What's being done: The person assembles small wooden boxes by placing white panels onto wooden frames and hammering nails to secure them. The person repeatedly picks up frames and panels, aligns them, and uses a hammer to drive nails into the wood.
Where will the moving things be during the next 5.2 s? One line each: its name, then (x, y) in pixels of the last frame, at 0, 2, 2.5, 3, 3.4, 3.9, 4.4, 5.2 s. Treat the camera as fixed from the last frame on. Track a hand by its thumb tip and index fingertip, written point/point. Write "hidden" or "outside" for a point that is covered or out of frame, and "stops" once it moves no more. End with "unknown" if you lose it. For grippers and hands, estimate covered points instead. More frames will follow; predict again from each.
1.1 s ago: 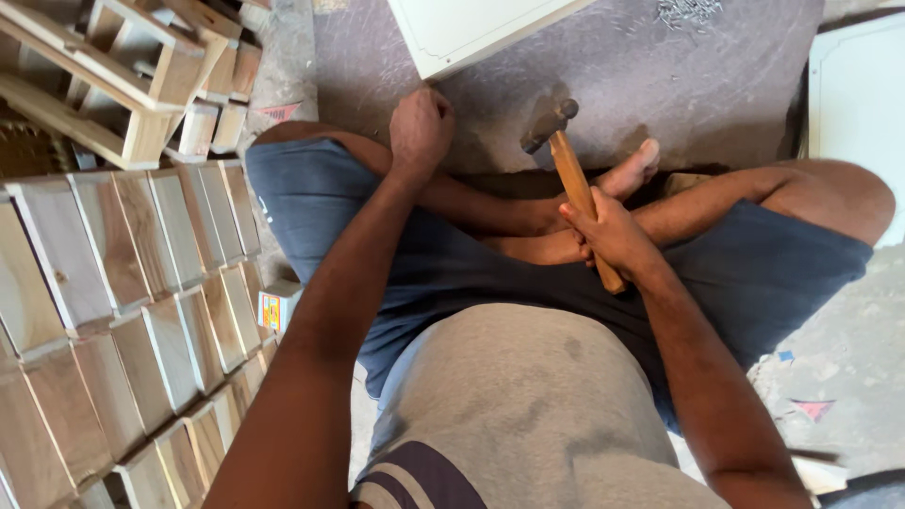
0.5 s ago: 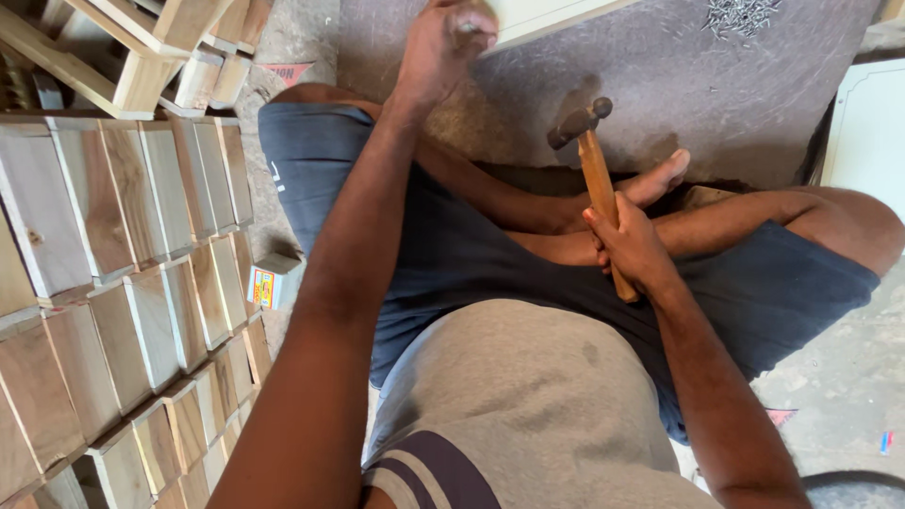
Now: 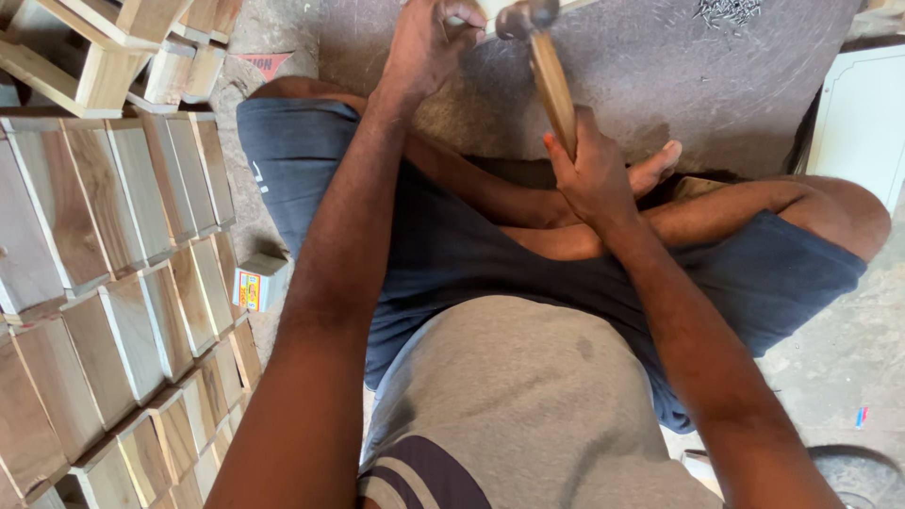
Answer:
ball-peen hammer with wooden handle: (552, 88) (659, 130) (601, 199) (594, 182) (592, 179) (605, 173) outside (618, 180)
wooden box with white panel: (502, 11) hidden (578, 44) outside outside outside outside outside
right hand: (550, 135)/(565, 120) (621, 176)/(626, 177) (587, 214)/(591, 223) (579, 210)/(587, 221) (580, 207)/(584, 217) (590, 197)/(597, 201) outside (602, 208)/(609, 218)

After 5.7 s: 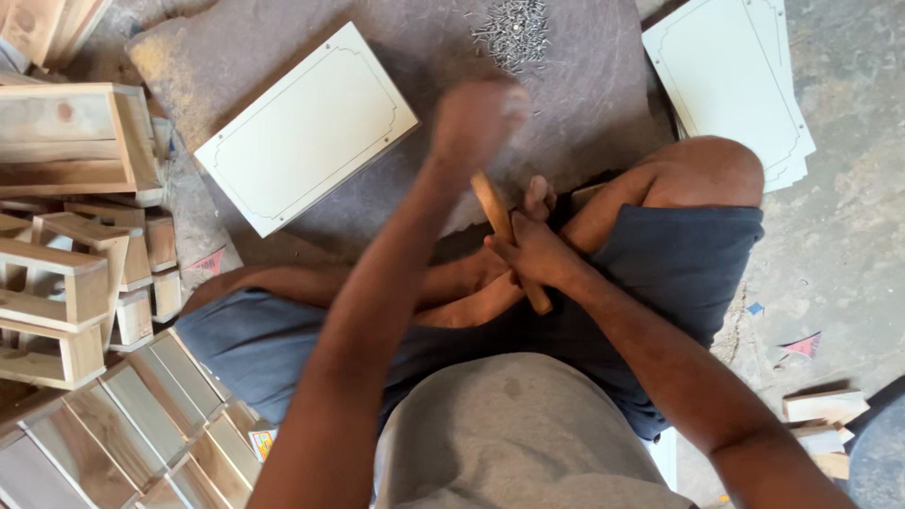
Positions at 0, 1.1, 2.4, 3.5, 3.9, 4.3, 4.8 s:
ball-peen hammer with wooden handle: (495, 212) (464, 204) (410, 121) (475, 176) (442, 126) (408, 210) (361, 202)
wooden box with white panel: (307, 130) (307, 130) (299, 132) (334, 100) (334, 100) (367, 90) (358, 97)
left hand: (515, 114)/(505, 96) (358, 124)/(352, 119) (365, 127)/(331, 82) (309, 157)/(310, 141) (286, 164)/(285, 157) (307, 159)/(299, 157) (305, 158)/(300, 155)
right hand: (487, 237)/(502, 239) (472, 217)/(477, 218) (450, 157)/(461, 142) (488, 215)/(506, 207) (463, 150)/(477, 140) (436, 226)/(453, 223) (402, 222)/(416, 208)

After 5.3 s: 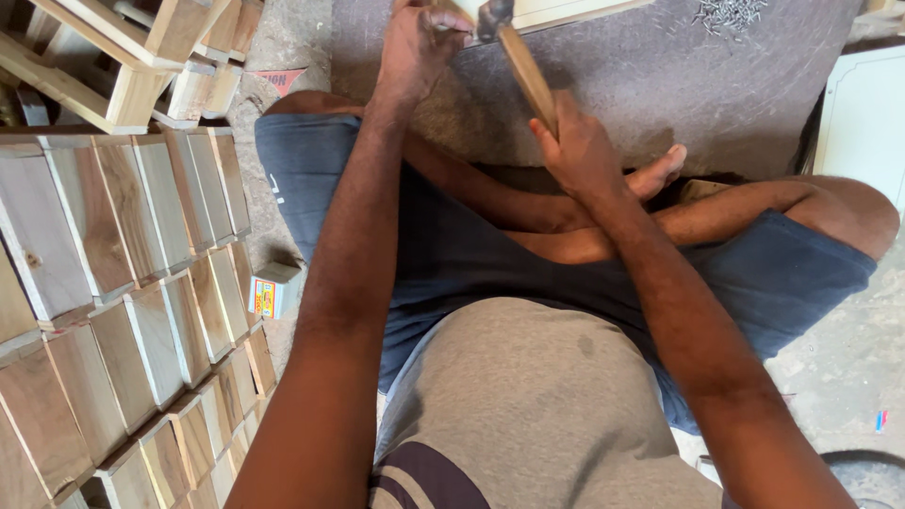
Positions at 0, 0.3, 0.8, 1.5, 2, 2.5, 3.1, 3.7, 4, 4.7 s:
ball-peen hammer with wooden handle: (526, 73) (723, 95) (606, 144) (597, 246) (592, 305) (592, 305) (592, 305) (592, 305) (621, 260) outside
wooden box with white panel: (552, 9) (532, 17) (560, 11) (884, 172) (886, 434) outside outside outside stops
open wooden box frame: hidden hidden hidden hidden outside outside outside (580, 148) (583, 140) (572, 198)
left hand: (466, 42)/(464, 30) (461, 46)/(454, 8) (465, 64)/outside (730, 273)/(769, 191) (638, 266)/(648, 224) (537, 232)/(531, 200) (521, 255)/(521, 226) (516, 84)/(481, 20) (511, 84)/(474, 17) (570, 168)/(551, 105)
right hand: (533, 120)/(550, 108) (602, 153)/(615, 125) (583, 196)/(589, 190) (806, 343)/(904, 294) outside/(903, 478) outside outside (589, 271)/(625, 224) (604, 294)/(632, 251) (823, 242)/outside

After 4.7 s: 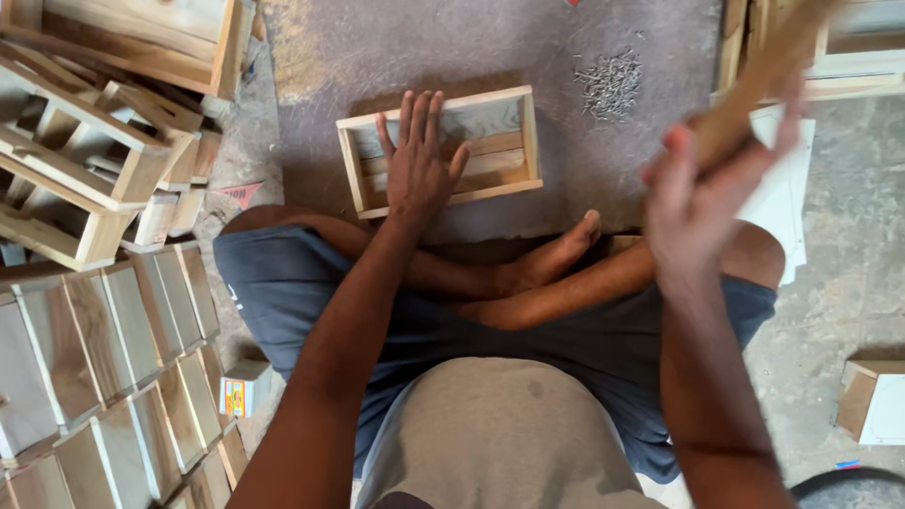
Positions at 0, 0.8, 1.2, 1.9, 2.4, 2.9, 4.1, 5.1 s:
ball-peen hammer with wooden handle: (756, 78) (549, 270) (536, 269) stops
open wooden box frame: (441, 151) (427, 153) (448, 126) (441, 145) (411, 184) (405, 167) (399, 125) (414, 117)
white panel with printed border: (775, 184) (775, 184) (775, 184) outside (407, 132) (399, 125) (397, 81) (412, 81)
left hand: (467, 149)/(433, 95) (479, 175)/(455, 127) (475, 160)/(462, 130) (477, 167)/(462, 137) (336, 137)/(328, 107) (345, 192)/(353, 83) (386, 133)/(353, 76) (471, 91)/(475, 81)
right hand: (657, 140)/(758, 92) (540, 300)/(553, 264) (740, 196)/(813, 157) outside/(874, 260) (475, 202)/(458, 104) (483, 187)/(452, 95) (478, 130)/(482, 103) (491, 138)/(493, 109)

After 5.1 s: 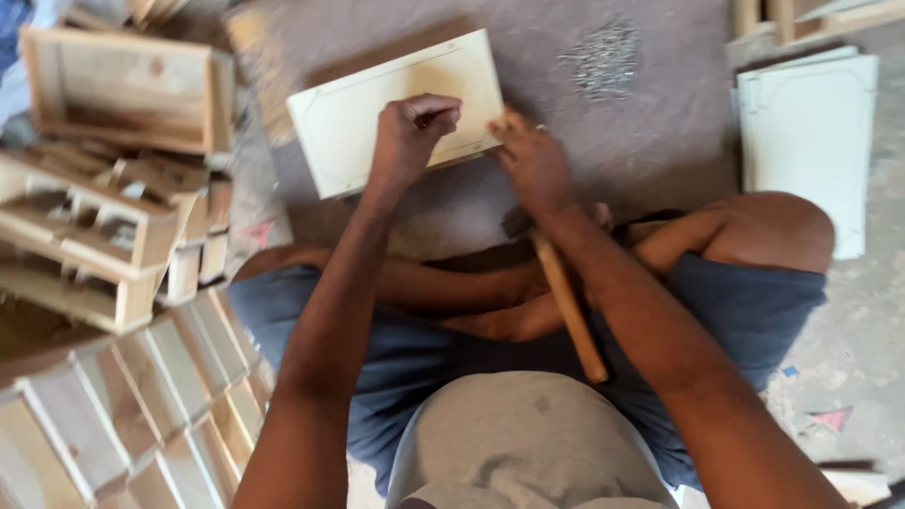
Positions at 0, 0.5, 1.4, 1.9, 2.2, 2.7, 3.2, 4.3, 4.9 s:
ball-peen hammer with wooden handle: (560, 293) (560, 293) (549, 176) (562, 174) (582, 279) (529, 234) (514, 239) (504, 232) (533, 219)
open wooden box frame: (406, 148) (398, 156) (389, 168) (386, 159) (409, 162) (429, 141) (447, 114) stops
white panel with printed border: (399, 113) (394, 119) (383, 139) (382, 126) (405, 135) (423, 116) (438, 102) stops
left hand: (458, 115)/(461, 103) (476, 146)/(473, 141) (465, 154)/(464, 116) (460, 151)/(448, 82) (384, 201)/(375, 100) (375, 200)/(357, 99) (523, 83)/(526, 66) (584, 101)/(580, 97) (354, 173)/(354, 165)
right hand: (490, 155)/(487, 125) (496, 182)/(506, 136) (549, 229)/(568, 190) (548, 231)/(560, 224) (554, 297)/(560, 292) (518, 258)/(542, 252) (506, 266)/(529, 244) (496, 261)/(525, 234) (530, 229)/(523, 229)

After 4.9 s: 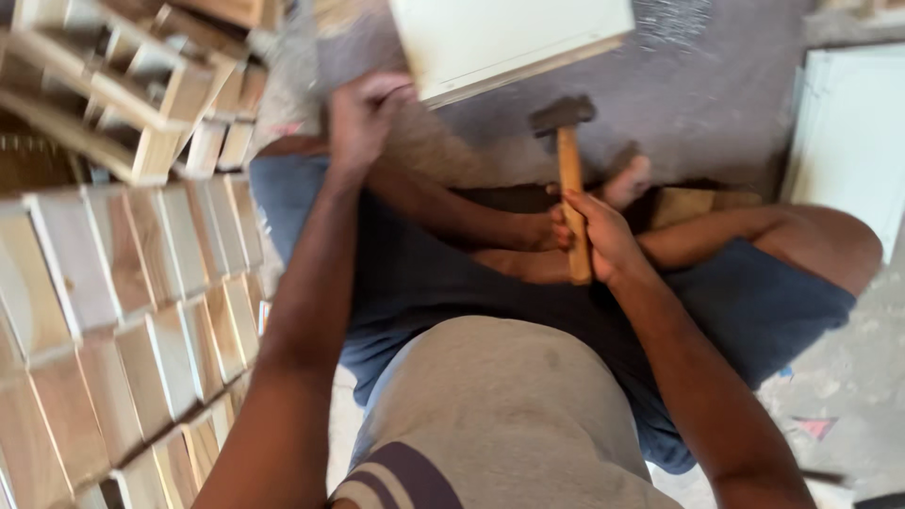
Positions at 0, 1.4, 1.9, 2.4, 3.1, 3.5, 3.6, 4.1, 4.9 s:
ball-peen hammer with wooden handle: (571, 184) (586, 140) (489, 101) (548, 82) (567, 248) (567, 248) (567, 248) (653, 157) (584, 179)
open wooden box frame: (516, 57) (521, 57) (514, 39) (493, 31) (459, 44) (477, 75) stops
white panel with printed border: (512, 35) (520, 42) (512, 30) (492, 28) (459, 39) (478, 74) stops
left hand: (405, 95)/(406, 88) (434, 95)/(431, 50) (439, 96)/(430, 41) (433, 116)/(435, 12) (429, 42)/outside (386, 130)/(368, 132) (390, 129)/(368, 127) (383, 133)/(362, 132) (646, 88)/(631, 87)
right hand: (567, 192)/(559, 193) (527, 175)/(531, 171) (509, 149)/(514, 132) (544, 144)/(557, 131) (547, 141)/(537, 142) (559, 125)/(569, 113) (570, 188)/(580, 174) (608, 190)/(649, 153) (570, 201)/(598, 157)

